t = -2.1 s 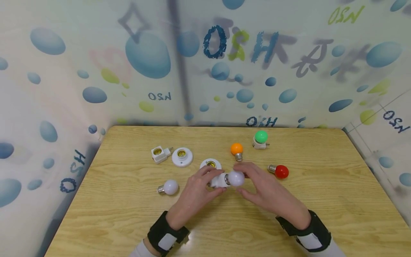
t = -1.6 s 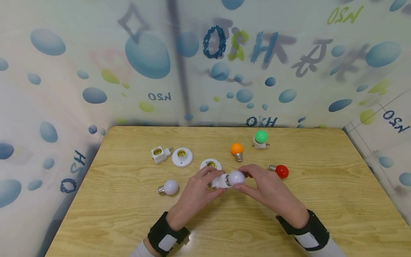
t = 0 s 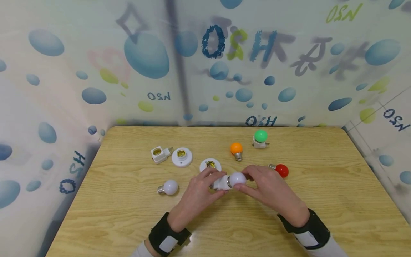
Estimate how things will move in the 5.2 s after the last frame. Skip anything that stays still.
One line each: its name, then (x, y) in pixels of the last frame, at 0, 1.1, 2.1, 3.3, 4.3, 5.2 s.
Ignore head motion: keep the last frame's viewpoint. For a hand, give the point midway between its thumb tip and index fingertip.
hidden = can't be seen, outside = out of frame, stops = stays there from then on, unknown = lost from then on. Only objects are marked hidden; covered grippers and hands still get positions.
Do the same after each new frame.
right hand: (235, 183) (235, 182) (232, 182) (232, 181) (232, 179) (232, 172)

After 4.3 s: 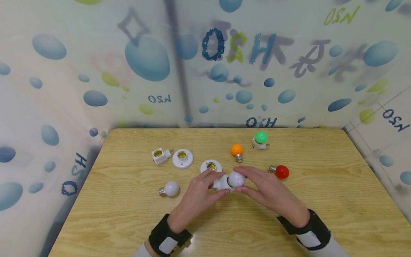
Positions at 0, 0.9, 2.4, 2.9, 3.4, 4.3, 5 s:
white light bulb: (236, 179) (234, 174) (234, 176) (234, 177) (233, 176) (241, 170) (291, 142)
white plug-in bulb socket: (222, 183) (223, 185) (221, 183) (221, 183) (220, 181) (227, 176) (277, 148)
left hand: (223, 184) (224, 183) (221, 183) (222, 184) (221, 183) (222, 177) (209, 172)
right hand: (232, 181) (232, 173) (230, 176) (230, 178) (228, 178) (237, 172) (285, 144)

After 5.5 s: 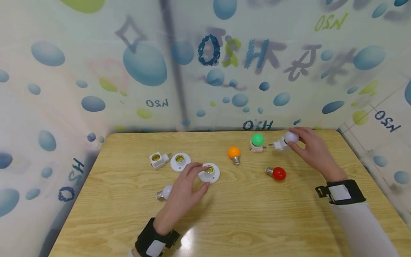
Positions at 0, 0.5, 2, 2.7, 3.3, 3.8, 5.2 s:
round white bulb socket base: (209, 173) (209, 173) (209, 173) (209, 173) (208, 173) (214, 175) (228, 197)
left hand: (205, 176) (203, 176) (203, 175) (188, 167) (188, 166) (195, 170) (223, 194)
right hand: (287, 138) (285, 139) (281, 146) (216, 173) (204, 174) (211, 177) (271, 173)

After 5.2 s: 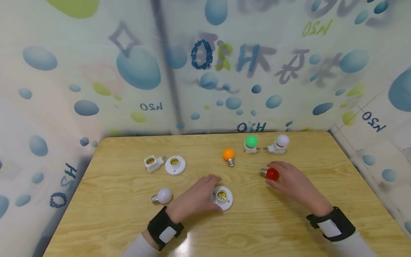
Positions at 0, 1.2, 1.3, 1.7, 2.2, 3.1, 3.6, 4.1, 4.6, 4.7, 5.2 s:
round white bulb socket base: (222, 198) (221, 189) stops
red light bulb: (272, 174) (232, 181) (229, 180) (223, 182) stops
right hand: (264, 174) (224, 181) (222, 181) (218, 185) (216, 186) (211, 187) (216, 187) stops

